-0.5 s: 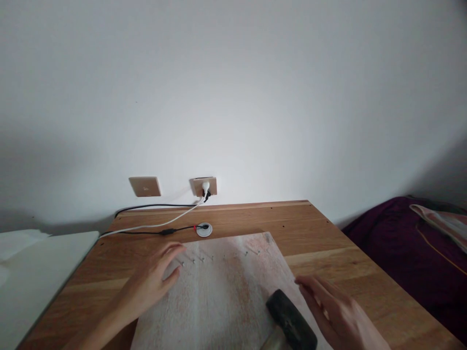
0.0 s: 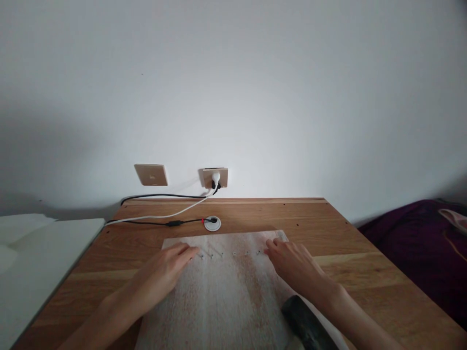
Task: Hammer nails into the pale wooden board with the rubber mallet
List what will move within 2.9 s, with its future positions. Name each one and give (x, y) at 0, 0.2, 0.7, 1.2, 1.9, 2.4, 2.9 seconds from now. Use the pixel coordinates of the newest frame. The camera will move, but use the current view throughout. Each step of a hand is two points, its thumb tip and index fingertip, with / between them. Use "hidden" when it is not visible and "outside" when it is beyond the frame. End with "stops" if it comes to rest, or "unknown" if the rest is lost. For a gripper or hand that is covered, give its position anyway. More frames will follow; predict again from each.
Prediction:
small metal nail: (192, 256) (193, 255) (195, 310) stops
small metal nail: (201, 256) (201, 256) (202, 257) (206, 258) (203, 291) stops
small metal nail: (212, 256) (212, 256) (212, 256) (212, 256) (214, 255) (224, 287) (224, 287)
small metal nail: (246, 253) (246, 253) (246, 253) (246, 253) (246, 252) (241, 287) (241, 287)
small metal nail: (258, 252) (258, 252) (258, 252) (258, 252) (246, 289) hidden hidden
small metal nail: (269, 249) (270, 250) (254, 292) stops
left hand: (185, 257)/(202, 258) (189, 254)/(194, 264) (200, 261)/(211, 259) (206, 259)/(201, 266) (208, 255)/(214, 262) (227, 280)/(215, 275) (217, 251)/(221, 261)
right hand: (273, 249)/(270, 256) (284, 251)/(271, 255) (257, 251)/(262, 255) (263, 258)/(257, 266) (255, 252)/(248, 260) (236, 263)/(240, 265) (238, 252)/(235, 257)

